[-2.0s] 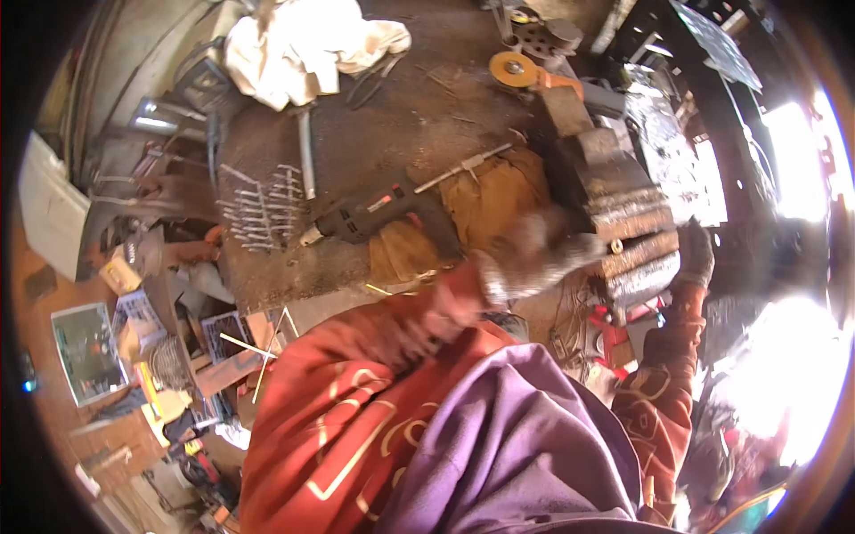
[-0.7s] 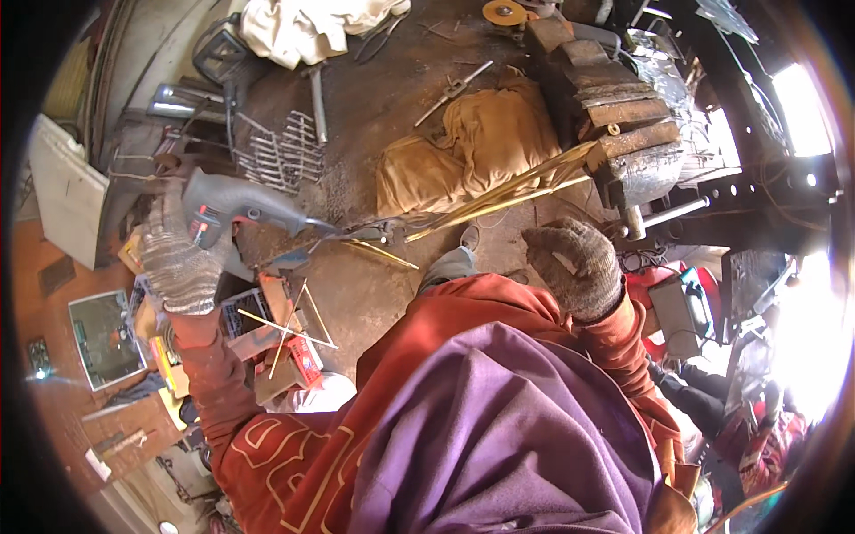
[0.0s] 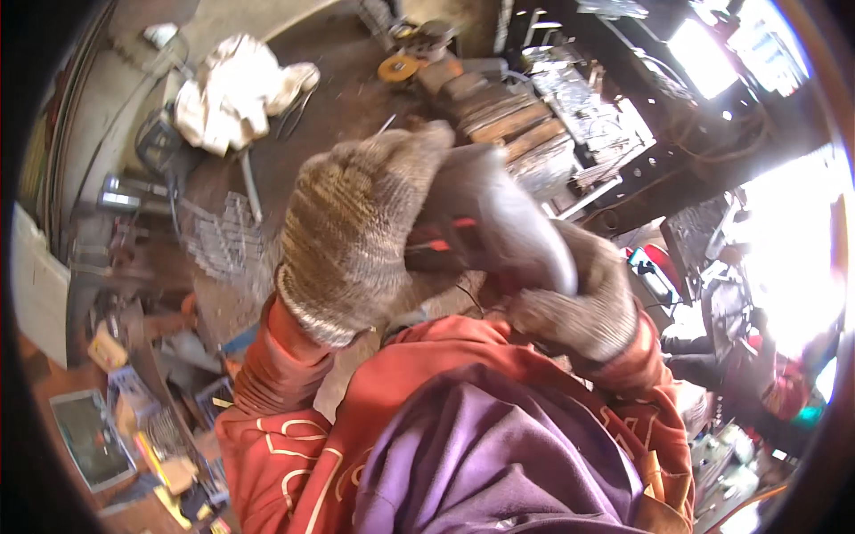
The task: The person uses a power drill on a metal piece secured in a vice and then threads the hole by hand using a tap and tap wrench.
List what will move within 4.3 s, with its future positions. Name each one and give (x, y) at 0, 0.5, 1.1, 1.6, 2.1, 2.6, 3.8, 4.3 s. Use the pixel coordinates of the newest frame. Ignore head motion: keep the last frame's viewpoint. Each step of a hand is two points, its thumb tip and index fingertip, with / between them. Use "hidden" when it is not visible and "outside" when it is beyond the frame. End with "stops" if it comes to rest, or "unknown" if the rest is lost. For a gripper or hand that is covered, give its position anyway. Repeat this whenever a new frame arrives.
dark grey corded power drill: (468, 214) (753, 48) outside outside (634, 5) (292, 173) (338, 125) (338, 125)
silver tap wrench with tap: (387, 123) (387, 123) (387, 123) (387, 123) (387, 123) (387, 123) (396, 128) (489, 137)
left hand: (457, 269)/(453, 136) (670, 128)/(648, 42) (594, 79)/(579, 24) (589, 89)/(576, 43) (547, 1)/outside (218, 152)/(255, 128) (393, 93)/(389, 59) (511, 138)/(502, 117)
right hand: (521, 308)/(505, 254) (749, 135)/(744, 24) (706, 31)/(711, 26) (642, 23)/(654, 40) (686, 100)/(690, 42) (340, 230)/(350, 171) (406, 86)/(408, 90) (504, 120)/(508, 141)

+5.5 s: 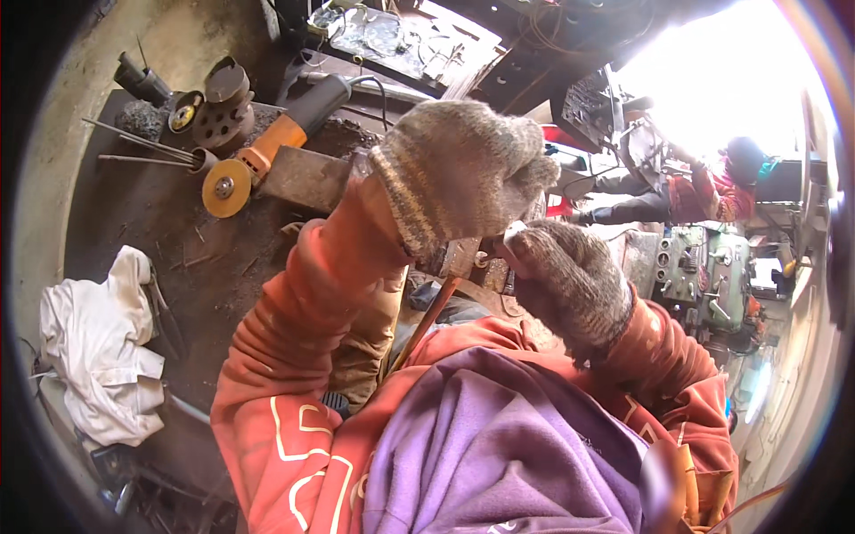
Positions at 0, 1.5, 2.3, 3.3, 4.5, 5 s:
silver tap wrench with tap: (514, 232) (446, 252) (508, 273) (467, 257) (455, 237) (476, 244)
left hand: (545, 182)/(528, 173) (436, 214)/(412, 227) (554, 323)/(553, 318) (464, 229)/(450, 227) (501, 303)/(462, 281) (447, 204)/(445, 189)
right hand: (503, 256)/(495, 264) (489, 295)/(476, 288) (438, 300)/(407, 257) (490, 279)/(486, 270) (440, 232)/(438, 221) (490, 272)/(472, 271)

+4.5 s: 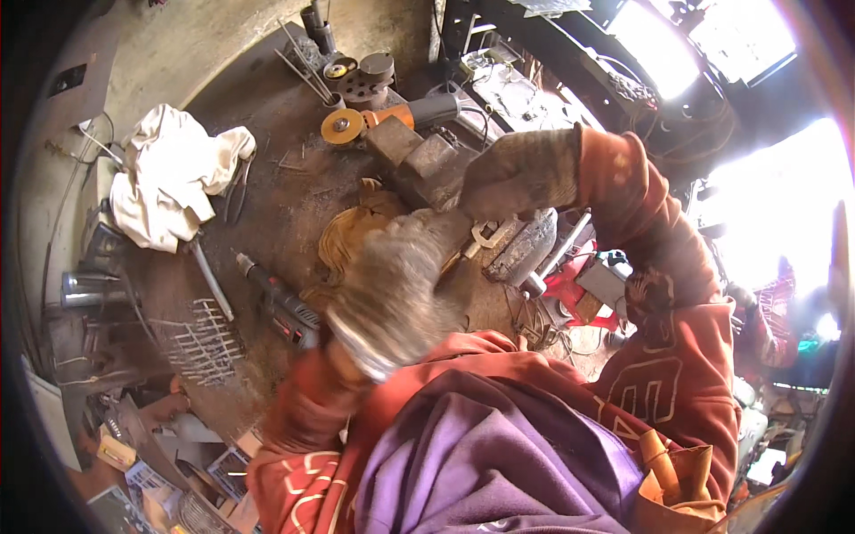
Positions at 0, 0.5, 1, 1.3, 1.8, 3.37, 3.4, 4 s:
silver tap wrench with tap: (484, 235) (490, 230) (508, 220) (501, 220) (490, 220) (503, 207) (501, 204) (502, 225)
left hand: (485, 270)/(465, 239) (480, 182)/(485, 175) (550, 161)/(542, 126) (542, 283)/(524, 208) (475, 146)/(493, 118) (536, 269)/(521, 212) (535, 275)/(521, 222) (569, 155)/(558, 141)
right hand: (472, 216)/(477, 217) (488, 244)/(479, 250) (541, 194)/(531, 187) (423, 133)/(418, 100) (495, 231)/(490, 249) (441, 121)/(442, 77) (441, 127)/(440, 83) (370, 307)/(378, 188)

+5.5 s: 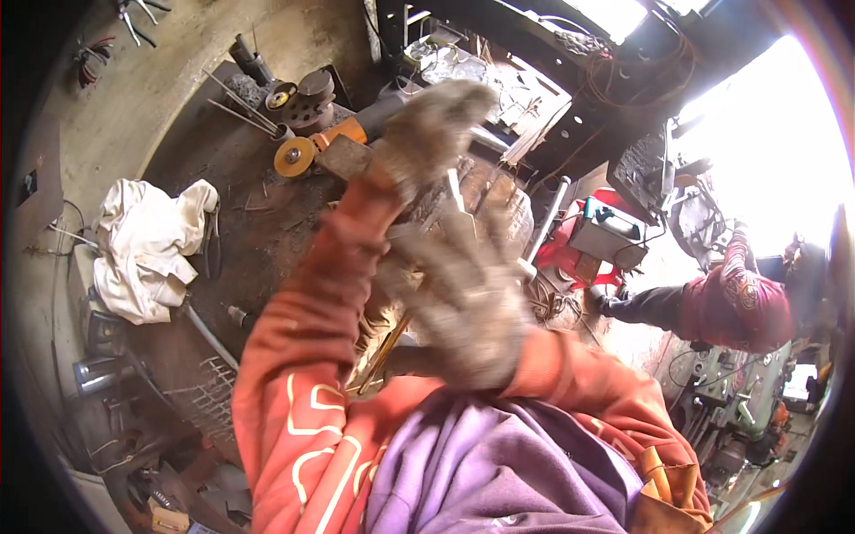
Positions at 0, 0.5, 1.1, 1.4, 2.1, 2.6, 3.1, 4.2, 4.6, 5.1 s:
silver tap wrench with tap: (462, 220) (464, 231) (450, 234) (440, 219) (460, 227) (440, 230) (437, 216) (434, 227) (448, 226) (456, 238)
left hand: (489, 113)/(489, 102) (399, 220)/(414, 187) (561, 165)/(533, 155) (570, 224)/(565, 198) (518, 303)/(535, 256) (422, 122)/(433, 110) (539, 297)/(547, 274) (522, 150)/(522, 142) (517, 336)/(542, 297) (398, 166)/(398, 151)
right hand: (396, 336)/(384, 249) (470, 174)/(447, 147) (475, 296)/(532, 211) (471, 272)/(504, 207) (477, 269)/(491, 230) (477, 269)/(489, 234) (481, 262)/(491, 229) (472, 266)/(496, 230) (481, 258)/(502, 225) (482, 270)/(499, 234)

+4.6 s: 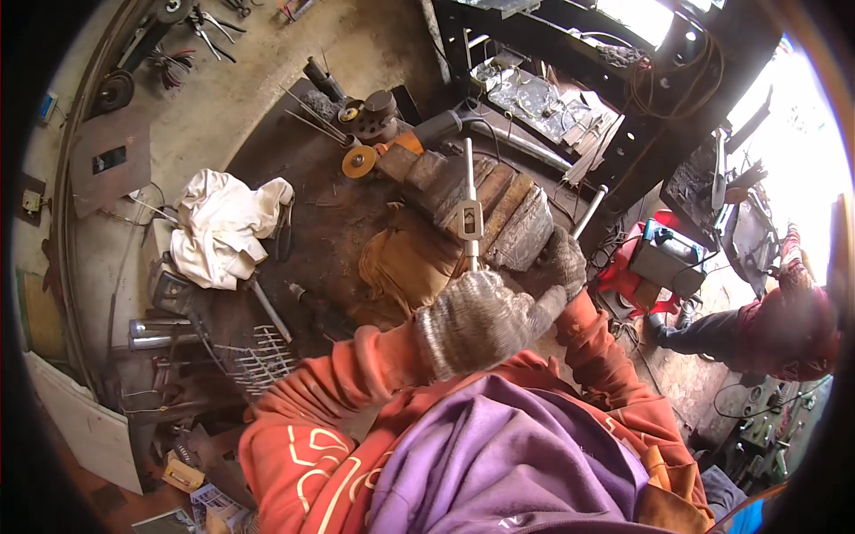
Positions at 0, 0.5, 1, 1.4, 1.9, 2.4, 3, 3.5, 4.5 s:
left hand: (535, 328)/(560, 290) (425, 167)/(429, 156) (560, 299)/(573, 289) (465, 264)/(461, 242) (575, 187)/(577, 184) (431, 197)/(431, 200) (438, 238)/(454, 227) (467, 216)/(464, 208) (526, 202)/(536, 195)
right hand: (514, 258)/(536, 228) (515, 269)/(531, 236) (498, 257)/(510, 227) (490, 258)/(519, 218) (498, 254)/(523, 225) (498, 252)/(528, 223) (493, 255)/(520, 227) (500, 256)/(528, 217) (503, 255)/(528, 221)

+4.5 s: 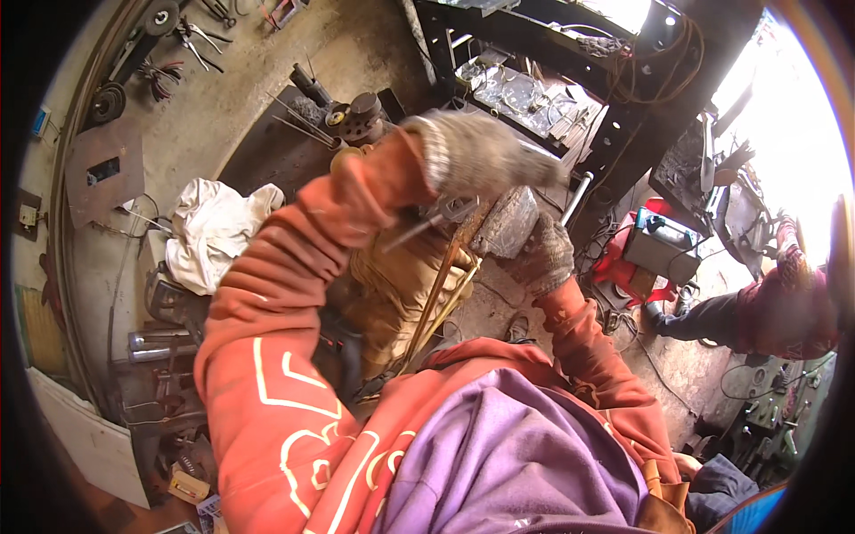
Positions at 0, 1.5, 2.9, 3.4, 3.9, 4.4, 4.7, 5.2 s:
silver tap wrench with tap: (458, 207) (465, 244) (503, 209) (438, 203) (447, 201) (457, 200) stops
left hand: (505, 194)/(515, 188) (507, 260)/(517, 241) (493, 197)/(505, 181) (462, 200)/(458, 182) (500, 287)/(502, 266) (459, 212)/(472, 168) (453, 214)/(479, 172) (461, 192)/(479, 178)
right hand: (490, 251)/(512, 216) (483, 248)/(519, 212) (470, 289)/(485, 249) (426, 261)/(430, 219) (436, 253)/(432, 211) (435, 256)/(436, 222) (431, 255)/(438, 208) (429, 253)/(445, 223)

